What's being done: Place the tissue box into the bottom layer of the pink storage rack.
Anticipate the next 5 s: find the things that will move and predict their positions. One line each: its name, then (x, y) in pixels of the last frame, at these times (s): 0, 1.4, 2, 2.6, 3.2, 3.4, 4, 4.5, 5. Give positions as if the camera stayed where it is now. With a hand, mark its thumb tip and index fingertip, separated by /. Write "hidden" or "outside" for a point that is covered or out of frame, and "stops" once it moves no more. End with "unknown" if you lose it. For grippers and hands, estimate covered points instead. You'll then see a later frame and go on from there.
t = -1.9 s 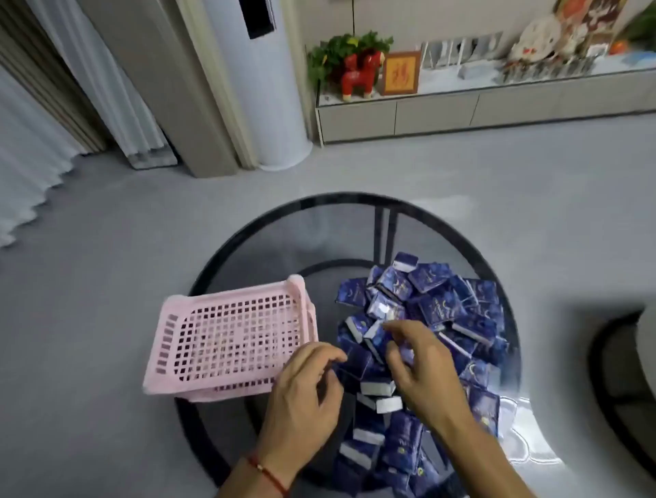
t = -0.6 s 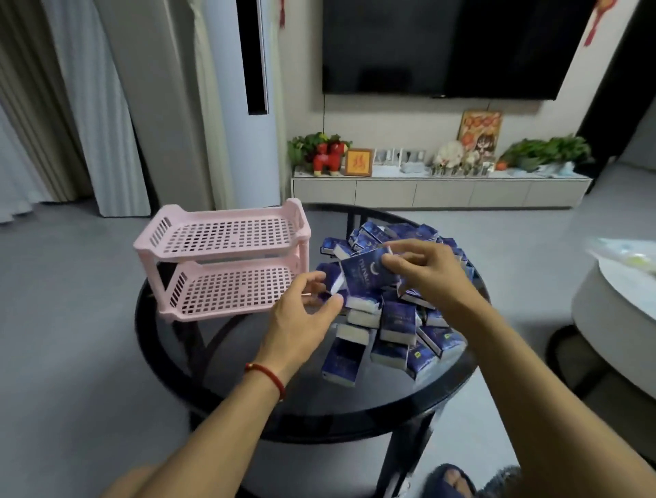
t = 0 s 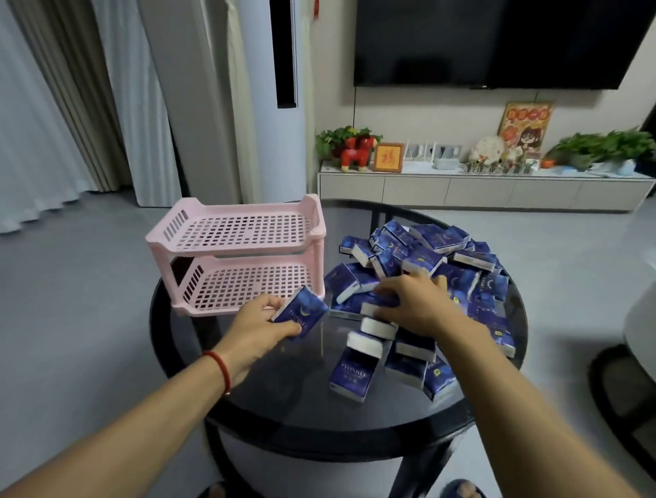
blue tissue pack: (302, 311) (254, 307) (287, 270) stops
blue tissue pack: (365, 345) (365, 345) (365, 345) (365, 345) (365, 345) (365, 345) (376, 314) (304, 321) (301, 318)
blue tissue pack: (378, 328) (378, 328) (378, 328) (378, 328) (378, 328) (378, 328) (375, 323) (373, 320) (373, 305)
left hand: (297, 334)/(290, 316) (291, 314)/(280, 284) (297, 277)/(291, 254) (299, 280)/(297, 256) (296, 278)/(282, 251) (270, 285)/(265, 258) (345, 330)/(345, 303) (297, 339)/(298, 321) (298, 334)/(300, 281)
right hand: (373, 305)/(373, 293) (306, 286)/(320, 274) (314, 270)/(316, 269) (318, 270)/(320, 274) (340, 263)/(335, 267) (352, 287)/(352, 287) (397, 298)/(380, 304) (370, 327)/(376, 320) (376, 292)/(371, 289)

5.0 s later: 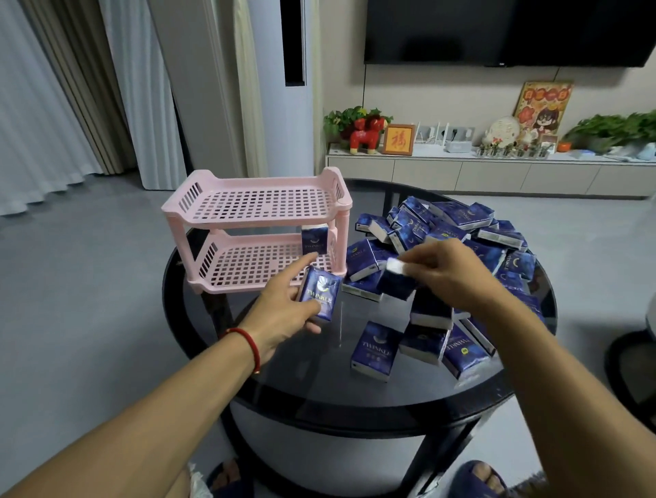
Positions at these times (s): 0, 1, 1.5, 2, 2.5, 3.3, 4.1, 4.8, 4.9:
blue tissue pack: (320, 294) (317, 286) (308, 261) (310, 237) (314, 232) stops
blue tissue pack: (398, 279) (315, 308) (307, 286) (312, 258) (314, 254) (318, 254) stops
left hand: (319, 308)/(320, 253) (320, 322)/(316, 287) (308, 293)/(302, 264) (311, 264)/(301, 243) (314, 265)/(302, 243) (322, 269)/(297, 224) (323, 271)/(315, 218) (314, 269)/(303, 216) (311, 262)/(295, 219)
right hand: (401, 265)/(395, 263) (319, 310)/(321, 282) (352, 256)/(351, 252) (337, 253)/(339, 243) (339, 247)/(340, 246) (337, 249)/(339, 245) (338, 250)/(339, 244) (353, 251)/(345, 245) (368, 244)/(359, 237)

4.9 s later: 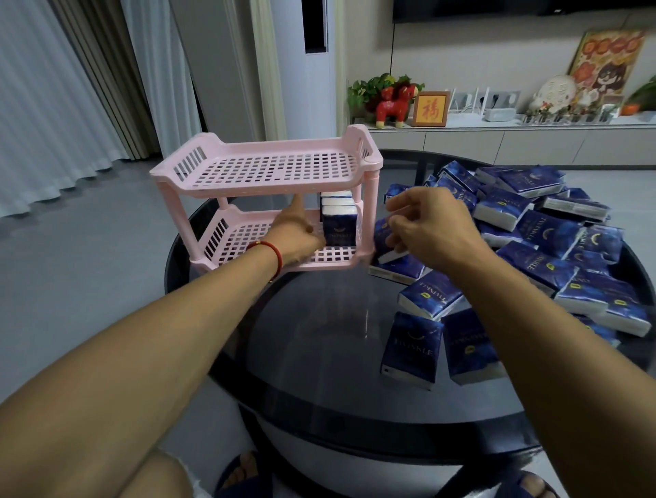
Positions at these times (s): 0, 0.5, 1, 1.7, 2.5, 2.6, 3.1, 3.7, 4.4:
blue tissue pack: (412, 349) (412, 349) (394, 324) (369, 292) (352, 267) (338, 242) (338, 219) (339, 214) (339, 213)
blue tissue pack: (472, 347) (472, 347) (472, 301) (397, 311) (353, 294) (339, 269) (339, 242) (340, 237) (341, 235)
left hand: (330, 241)/(311, 190) (423, 335)/(399, 294) (396, 362)/(392, 280) (393, 334)/(382, 284) (350, 308)/(345, 261) (339, 286)/(330, 242) (341, 254)/(330, 215) (347, 249)/(337, 215) (347, 251)/(332, 217)
right hand: (400, 217)/(389, 209) (438, 309)/(432, 296) (482, 280)/(461, 296) (405, 275)/(419, 285) (359, 298)/(367, 253) (362, 274)/(373, 235) (361, 228)/(366, 207) (357, 232)/(350, 234) (391, 233)/(379, 221)

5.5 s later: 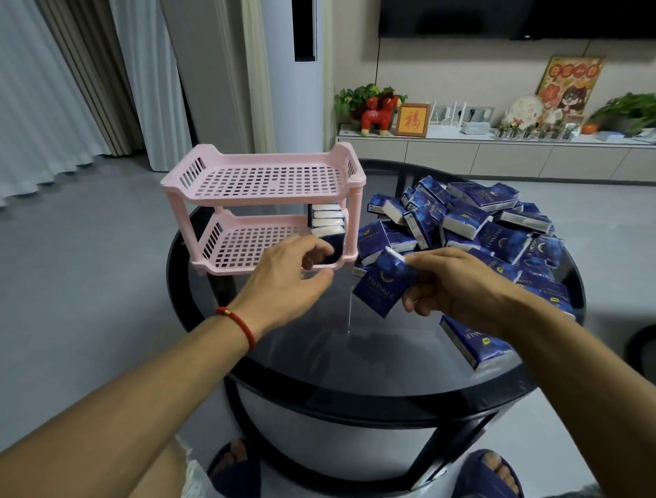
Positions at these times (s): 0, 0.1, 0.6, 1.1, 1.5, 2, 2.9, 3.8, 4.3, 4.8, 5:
blue tissue pack: (384, 281) (372, 288) (320, 247) stops
blue tissue pack: (375, 270) (375, 270) (375, 270) (375, 270) (375, 270) (375, 270) (375, 270) (375, 270) (372, 274) (371, 288) (365, 294)
left hand: (327, 268)/(332, 248) (352, 285)/(354, 245) (313, 258)/(310, 233) (314, 251)/(312, 229) (315, 252)/(314, 231) (297, 260)/(303, 232) (302, 191)/(331, 201) (291, 201)/(329, 212) (284, 271)/(291, 249) (361, 300)/(364, 267) (360, 300)/(362, 273)
right hand: (406, 261)/(390, 280) (392, 265)/(378, 284) (359, 238)/(358, 230) (350, 228)/(353, 222) (332, 236)/(349, 225) (347, 227)/(348, 220) (380, 176)/(333, 210) (403, 173)/(369, 198) (386, 292)/(384, 275) (396, 301)/(386, 303) (475, 268)/(467, 259)

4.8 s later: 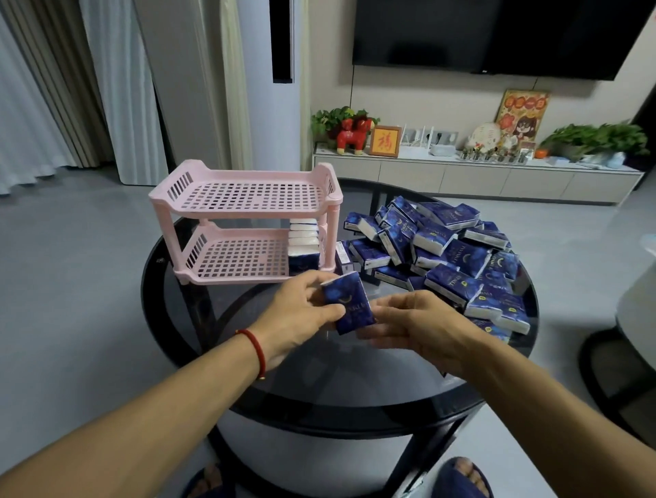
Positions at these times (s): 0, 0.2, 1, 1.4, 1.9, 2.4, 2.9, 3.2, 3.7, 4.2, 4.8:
blue tissue pack: (347, 302) (343, 308) (342, 292) (319, 300) (304, 284) (251, 234) (272, 231) (276, 231) stops
blue tissue pack: (453, 284) (442, 282) (380, 275) (344, 314) (298, 307) (253, 255) (273, 247) (277, 248) stops
blue tissue pack: (429, 297) (429, 297) (429, 297) (429, 297) (429, 297) (429, 297) hidden hidden hidden (429, 297) (384, 312)
left hand: (338, 314)/(341, 282) (337, 314)/(339, 288) (332, 304)/(338, 273) (311, 317)/(330, 281) (302, 321)/(300, 281) (259, 259)/(248, 240) (273, 247)/(258, 229) (276, 256)/(271, 238) (277, 264)/(267, 237) (276, 303)/(269, 284) (389, 330)/(388, 274)
right hand: (371, 314)/(361, 316) (441, 282)/(434, 273) (403, 274)/(385, 284) (343, 281)/(353, 277) (305, 303)/(314, 272) (321, 244)/(331, 234) (336, 243)/(339, 246) (337, 246)/(339, 248) (359, 246)/(350, 236) (415, 279)/(430, 271) (395, 284)/(399, 307)

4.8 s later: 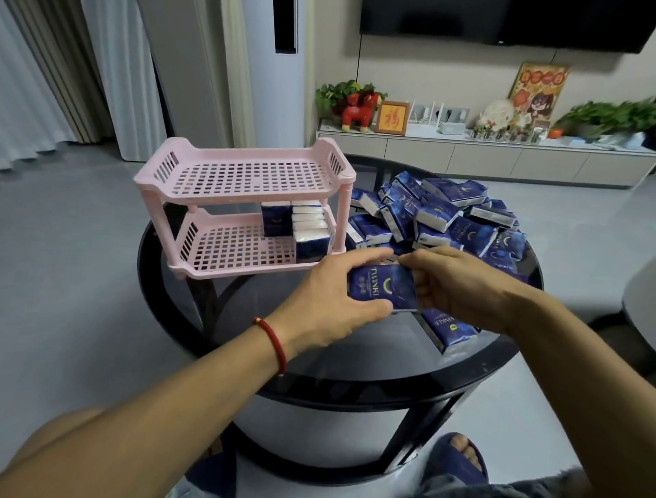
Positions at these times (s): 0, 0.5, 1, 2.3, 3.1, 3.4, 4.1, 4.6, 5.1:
blue tissue pack: (382, 286) (354, 286) (349, 297) (297, 250) (274, 213) stops
blue tissue pack: (448, 327) (423, 311) (384, 309) (298, 277) (277, 235) stops
left hand: (387, 305)/(388, 248) (354, 295)/(353, 262) (349, 303)/(373, 279) (295, 289)/(292, 250) (276, 244)/(265, 214) (275, 246)/(271, 215) (289, 240)/(280, 212) (286, 235)/(274, 212) (280, 252)/(265, 225)
right hand: (395, 258)/(399, 282) (422, 328)/(423, 301) (388, 279)/(389, 277) (329, 262)/(336, 246) (334, 229)/(340, 225) (327, 239)/(330, 217) (318, 251)/(318, 211) (338, 260)/(337, 211) (392, 291)/(381, 265)

